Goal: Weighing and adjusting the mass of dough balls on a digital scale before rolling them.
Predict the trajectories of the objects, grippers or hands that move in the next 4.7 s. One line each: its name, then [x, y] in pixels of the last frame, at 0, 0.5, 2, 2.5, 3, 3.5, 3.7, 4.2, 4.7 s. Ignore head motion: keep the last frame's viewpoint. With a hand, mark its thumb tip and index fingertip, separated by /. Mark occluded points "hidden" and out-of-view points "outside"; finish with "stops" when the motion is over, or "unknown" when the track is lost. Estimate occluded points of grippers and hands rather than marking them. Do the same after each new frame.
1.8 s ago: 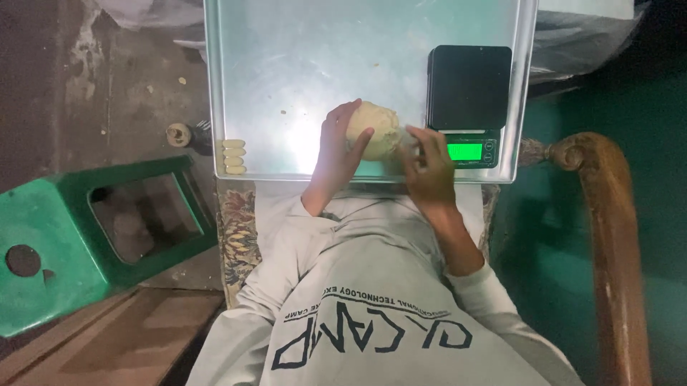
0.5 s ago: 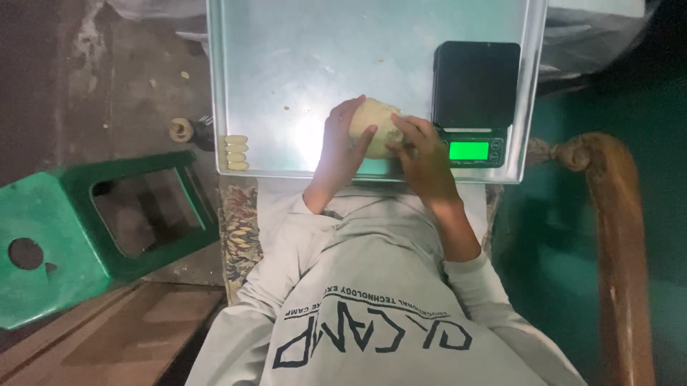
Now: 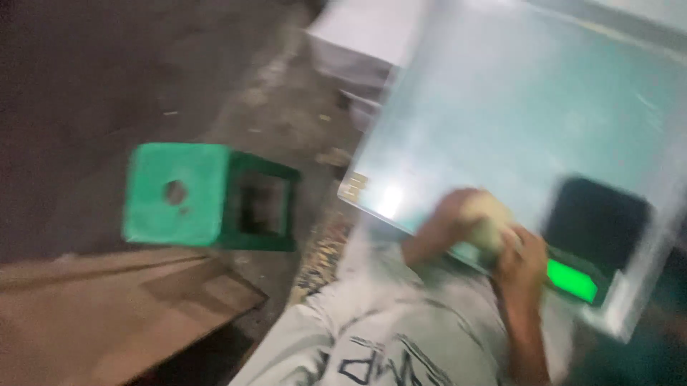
small piece of pale dough: hidden [527, 234] [617, 230] stops
right hand: [507, 235]/[507, 229] [521, 223]/[522, 228] [506, 234]/[514, 229] [518, 235]/[521, 237] [537, 238]/[536, 236] [609, 226]/[619, 230] [611, 231]/[620, 230] [512, 237]/[518, 236] [521, 237]/[522, 239]

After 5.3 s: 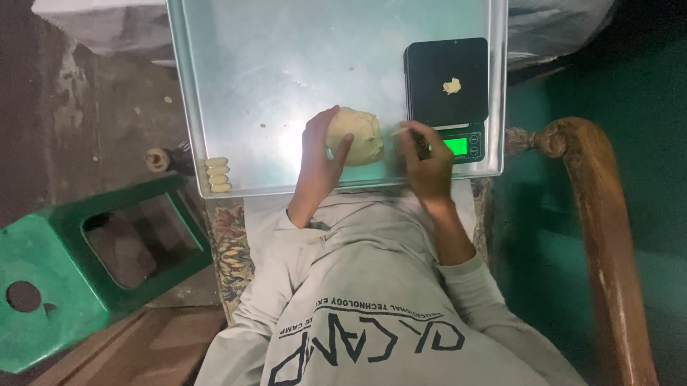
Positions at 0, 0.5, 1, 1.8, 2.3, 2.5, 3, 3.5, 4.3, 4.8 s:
right hand: [404, 132]/[404, 125] [494, 70]/[491, 63] [447, 90]/[452, 88] [377, 149]/[380, 142] [386, 142]/[386, 142] [389, 141]/[389, 142] [454, 90]/[457, 86] [453, 91]/[454, 88] [375, 147]/[378, 142] [379, 152]/[380, 147]

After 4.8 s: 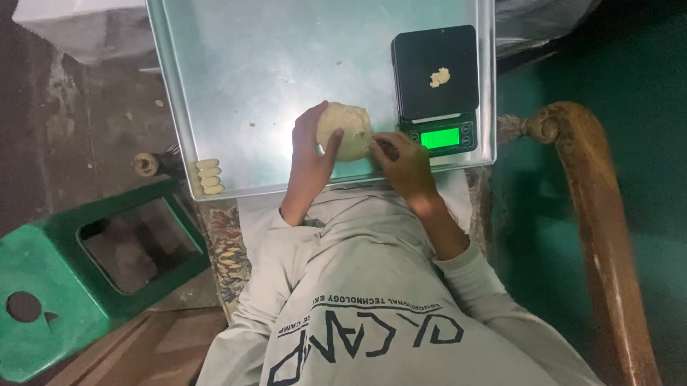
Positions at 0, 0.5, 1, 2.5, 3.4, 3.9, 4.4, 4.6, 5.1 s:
small piece of pale dough: [439, 77] [439, 77] [437, 75] [350, 143] [354, 138] [347, 148] [340, 157] [346, 147] [340, 155]
left hand: [338, 128]/[326, 102] [339, 128]/[326, 102] [340, 126]/[325, 100] [349, 148]/[347, 139] [338, 142]/[338, 113] [340, 155]/[346, 139] [337, 155]/[348, 147] [343, 157]/[343, 128] [336, 154]/[346, 150]
right hand: [371, 145]/[371, 141] [395, 130]/[391, 127] [434, 79]/[445, 73] [354, 139]/[351, 132] [362, 129]/[357, 127] [350, 145]/[344, 149] [336, 156]/[321, 145] [345, 149]/[337, 147] [348, 151]/[344, 158]

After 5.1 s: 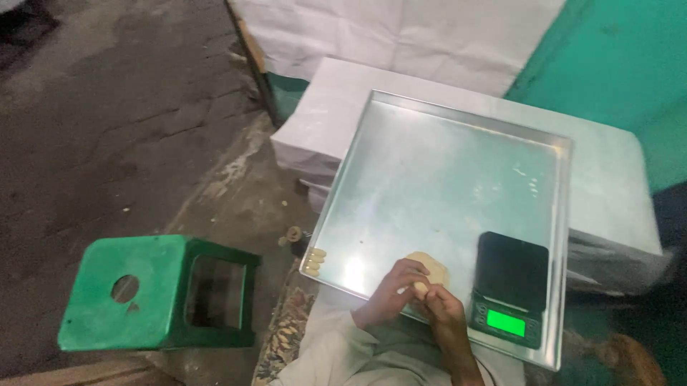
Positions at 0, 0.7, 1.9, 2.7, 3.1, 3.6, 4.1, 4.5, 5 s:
left hand: [421, 285]/[429, 286] [419, 285]/[426, 287] [422, 289]/[427, 286] [417, 285]/[432, 282] [416, 288]/[434, 283] [429, 297]/[437, 277] [430, 294]/[439, 279] [430, 295]/[439, 280] [420, 287]/[428, 285]

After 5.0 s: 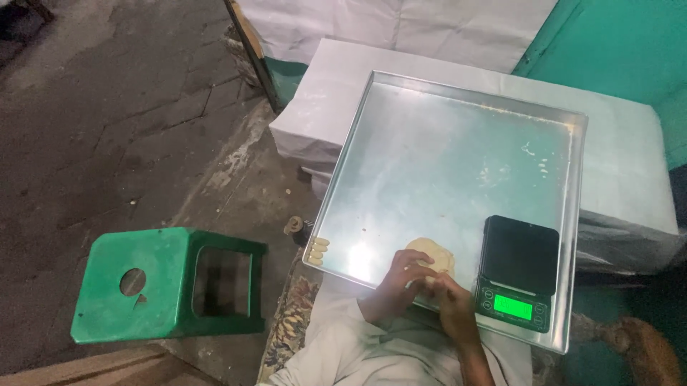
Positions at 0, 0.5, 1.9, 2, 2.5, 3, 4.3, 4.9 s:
small piece of pale dough: [430, 280] [436, 280] [436, 274] [436, 274] [440, 281] [434, 280] [409, 250] [417, 268]
left hand: [426, 278]/[434, 275] [431, 282]/[440, 271] [432, 282]/[435, 269] [432, 281]/[436, 269] [437, 288]/[437, 279] [434, 289]/[436, 270] [405, 250]/[414, 243] [420, 264]/[426, 262]
right hand: [436, 279]/[426, 288] [439, 279]/[432, 285] [442, 283]/[440, 283] [442, 283]/[440, 283] [441, 280]/[435, 279] [440, 282]/[438, 281] [441, 273]/[446, 276] [441, 269]/[440, 271]

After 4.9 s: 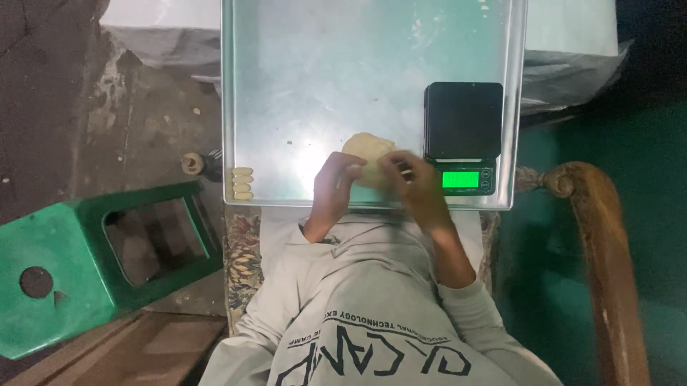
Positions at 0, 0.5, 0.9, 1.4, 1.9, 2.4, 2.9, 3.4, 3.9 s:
small piece of pale dough: [354, 170] [378, 158] [381, 159] [378, 177] [377, 188] [377, 188] [374, 189] [376, 189] [381, 188]
left hand: [357, 165]/[364, 160] [370, 184]/[380, 162] [378, 184]/[383, 161] [376, 182]/[382, 158] [378, 189]/[382, 175] [377, 189]/[380, 176] [379, 192]/[379, 179] [378, 194]/[378, 180] [377, 187]/[377, 179]
right hand: [381, 163]/[381, 165] [370, 170]/[363, 172] [380, 168]/[365, 176] [374, 179]/[367, 170] [371, 185]/[371, 181] [373, 185]/[367, 185] [368, 191]/[365, 188] [374, 194]/[371, 190] [375, 195]/[368, 185]

